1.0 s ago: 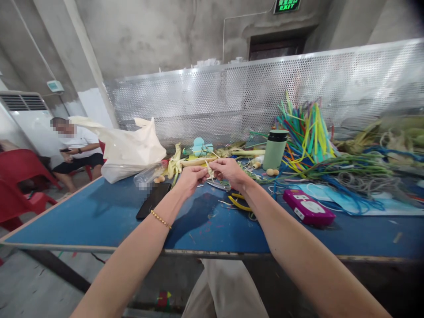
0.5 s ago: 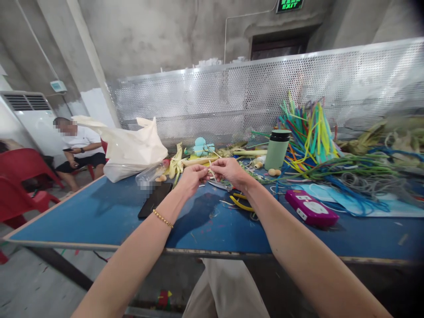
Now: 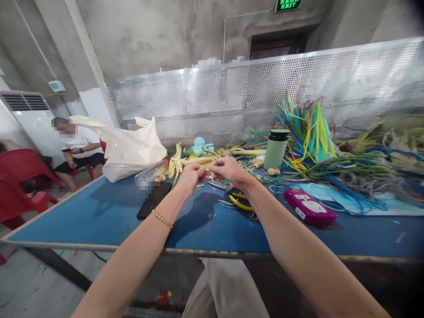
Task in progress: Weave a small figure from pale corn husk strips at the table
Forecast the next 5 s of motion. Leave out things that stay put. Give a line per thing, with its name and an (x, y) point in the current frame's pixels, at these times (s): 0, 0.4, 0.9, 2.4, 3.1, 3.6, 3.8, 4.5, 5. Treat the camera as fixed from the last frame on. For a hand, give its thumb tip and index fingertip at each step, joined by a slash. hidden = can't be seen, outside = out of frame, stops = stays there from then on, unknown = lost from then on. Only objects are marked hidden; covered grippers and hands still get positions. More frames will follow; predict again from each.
right hand: (208, 169)/(214, 173) (207, 169)/(214, 173) (209, 166)/(211, 170) (209, 168)/(210, 172) (212, 167)/(214, 171) (211, 159)/(213, 169) (205, 170)/(212, 176) (206, 173)/(210, 179) (211, 161)/(213, 166)

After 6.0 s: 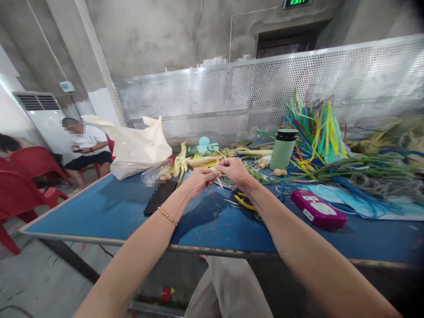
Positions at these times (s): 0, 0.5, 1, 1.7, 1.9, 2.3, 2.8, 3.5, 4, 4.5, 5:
left hand: (223, 175)/(219, 179) (219, 174)/(217, 173) (215, 174)/(212, 173) (218, 169)/(212, 172) (218, 170)/(212, 172) (216, 170)/(214, 172) (217, 172)/(216, 174) (216, 174)/(214, 176) (218, 175)/(216, 172) (219, 174)/(215, 176) (217, 171)/(217, 172)

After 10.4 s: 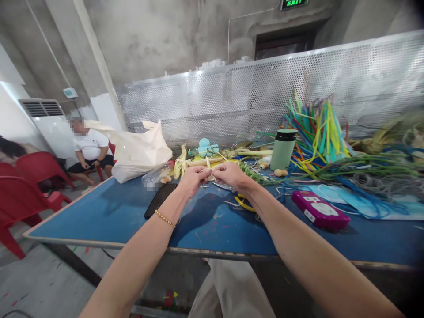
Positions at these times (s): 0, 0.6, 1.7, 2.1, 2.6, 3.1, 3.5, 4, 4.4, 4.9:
right hand: (213, 174)/(217, 181) (214, 176)/(217, 182) (212, 171)/(214, 175) (213, 171)/(213, 173) (213, 170)/(213, 171) (211, 170)/(212, 174) (210, 170)/(213, 174) (210, 169)/(214, 171) (211, 167)/(214, 169) (211, 165)/(217, 168)

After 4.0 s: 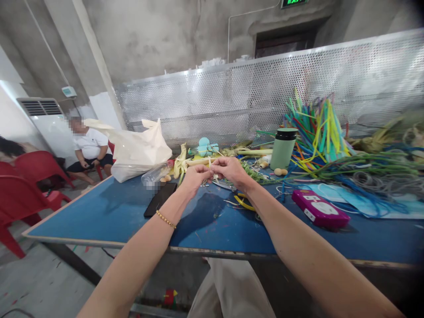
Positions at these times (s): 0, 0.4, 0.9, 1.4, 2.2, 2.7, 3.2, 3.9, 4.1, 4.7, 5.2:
left hand: (216, 173)/(213, 175) (216, 171)/(215, 175) (214, 166)/(215, 171) (208, 163)/(204, 166) (209, 166)/(205, 168) (210, 164)/(205, 169) (213, 170)/(208, 174) stops
right hand: (210, 168)/(214, 170) (211, 166)/(214, 168) (211, 164)/(217, 168) (207, 168)/(209, 171) (205, 173)/(204, 174) (208, 166)/(212, 170) (210, 166)/(213, 172) stops

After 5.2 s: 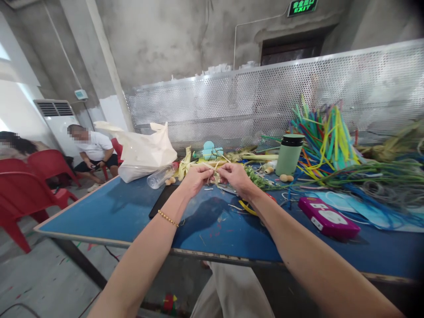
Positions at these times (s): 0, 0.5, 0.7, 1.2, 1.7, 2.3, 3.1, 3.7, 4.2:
pale woven corn husk figure: (215, 176) (215, 178) (215, 179) (216, 175) (214, 177) (214, 177) (218, 184) (213, 182) (214, 182)
left hand: (218, 172)/(214, 174) (217, 175)/(213, 177) (217, 176)/(214, 178) (215, 166)/(215, 172) (219, 172)/(214, 175) (218, 173)/(215, 176) (225, 183)/(220, 187) (219, 175)/(215, 180) (219, 178)/(216, 177)

